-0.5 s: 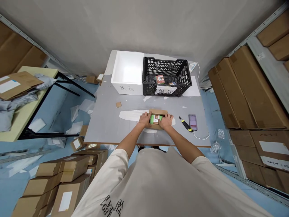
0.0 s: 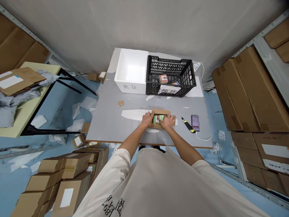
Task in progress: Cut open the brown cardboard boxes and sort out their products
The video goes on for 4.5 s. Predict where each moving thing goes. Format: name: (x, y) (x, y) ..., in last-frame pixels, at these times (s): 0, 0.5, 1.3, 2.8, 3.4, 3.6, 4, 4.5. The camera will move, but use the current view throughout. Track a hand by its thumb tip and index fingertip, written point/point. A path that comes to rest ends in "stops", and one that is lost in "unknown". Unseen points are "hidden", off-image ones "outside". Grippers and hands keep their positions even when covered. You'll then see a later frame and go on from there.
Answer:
small open cardboard box: (159, 119) (162, 120) (163, 120) (128, 106) stops
green and blue product pack: (158, 119) (185, 111) (184, 123) (175, 123) (180, 122) (182, 122) (183, 119) (172, 116)
left hand: (154, 127)/(154, 112) (154, 127)/(154, 112) (157, 131)/(156, 119) (129, 115)/(129, 108) (166, 120)/(168, 116) (173, 125)/(175, 120) (177, 121)/(173, 115) (164, 117)/(163, 115)
right hand: (159, 119)/(162, 119) (189, 114)/(190, 118) (176, 125)/(174, 121) (144, 115)/(144, 110) (182, 124)/(182, 120) (184, 126)/(186, 122) (183, 123)/(185, 118) (175, 117)/(175, 113)

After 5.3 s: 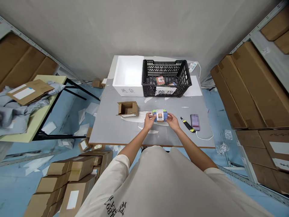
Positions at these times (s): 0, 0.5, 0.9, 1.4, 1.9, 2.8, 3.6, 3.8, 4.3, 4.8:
green and blue product pack: (160, 115) (160, 115) (162, 116) (161, 114) (163, 114) (160, 106) (153, 83) stops
left hand: (155, 116)/(152, 113) (155, 119)/(153, 111) (158, 121)/(158, 109) (160, 120)/(158, 110) (158, 120)/(156, 107) (157, 107)/(154, 104) (154, 93)/(151, 85) (151, 97)/(148, 89) (131, 114)/(126, 107) (120, 119)/(115, 110)
right hand: (166, 119)/(167, 114) (165, 121)/(166, 113) (165, 121)/(166, 113) (164, 122)/(171, 107) (165, 119)/(168, 110) (165, 110)/(168, 107) (162, 92)/(162, 90) (160, 97)/(159, 96) (147, 111)/(145, 110) (132, 117)/(133, 110)

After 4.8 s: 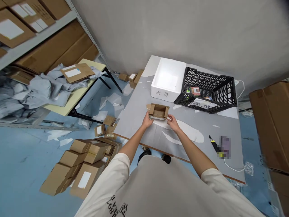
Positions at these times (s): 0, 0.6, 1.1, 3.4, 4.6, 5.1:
small open cardboard box: (158, 112) (139, 114) (107, 123) hidden hidden hidden
large cardboard box with white label: (87, 179) (87, 179) (87, 179) (93, 176) (137, 114) (147, 117)
left hand: (154, 120)/(150, 110) (132, 127)/(126, 118) (102, 147)/(86, 142) (82, 202)/(77, 203) (117, 138)/(111, 131) (125, 135)/(122, 128)
right hand: (167, 122)/(167, 115) (146, 122)/(146, 114) (114, 137)/(116, 119) (87, 183)/(88, 175) (139, 127)/(143, 119) (143, 126)/(144, 120)

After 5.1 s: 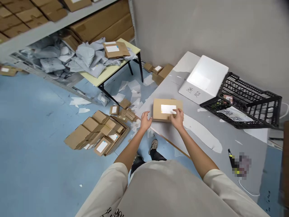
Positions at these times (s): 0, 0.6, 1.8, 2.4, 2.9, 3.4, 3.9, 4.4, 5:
large cardboard box with white label: (168, 110) (175, 109) stops
small square cardboard box: (100, 116) (100, 116) (99, 116) (99, 116) (105, 114) (133, 103) (163, 108) stops
left hand: (151, 118)/(150, 111) (102, 142)/(100, 137) (105, 125)/(102, 121) (106, 124)/(101, 120) (101, 122)/(99, 119) (123, 115)/(123, 107) (154, 118)/(156, 110) (115, 123)/(115, 117) (86, 134)/(86, 128)
right hand: (172, 116)/(173, 110) (109, 130)/(108, 127) (101, 118)/(102, 116) (102, 118)/(104, 116) (105, 116)/(109, 115) (132, 112)/(136, 109) (167, 117)/(168, 114) (124, 119)/(123, 116) (93, 125)/(95, 123)

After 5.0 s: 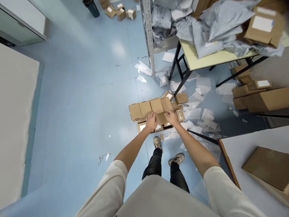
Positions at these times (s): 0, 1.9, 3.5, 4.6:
small square cardboard box: outside outside outside (255, 152)
small square cardboard box: (156, 106) outside outside (243, 137)
left hand: (156, 120)/(157, 114) outside unknown
right hand: (165, 114)/(165, 112) outside outside unknown

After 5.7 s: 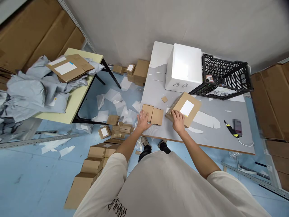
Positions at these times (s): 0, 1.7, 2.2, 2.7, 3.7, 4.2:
large cardboard box with white label: (185, 109) (190, 112) (208, 119) (208, 120) (212, 122) (212, 121)
left hand: (152, 124)/(150, 113) (191, 118)/(185, 111) (211, 119)/(210, 112) (216, 113)/(208, 110) (219, 125)/(210, 116) (222, 113)/(209, 110)
right hand: (174, 121)/(172, 110) (212, 114)/(213, 109) (234, 128)/(234, 127) (238, 118)/(233, 116) (242, 127)/(237, 124) (244, 119)/(238, 116)

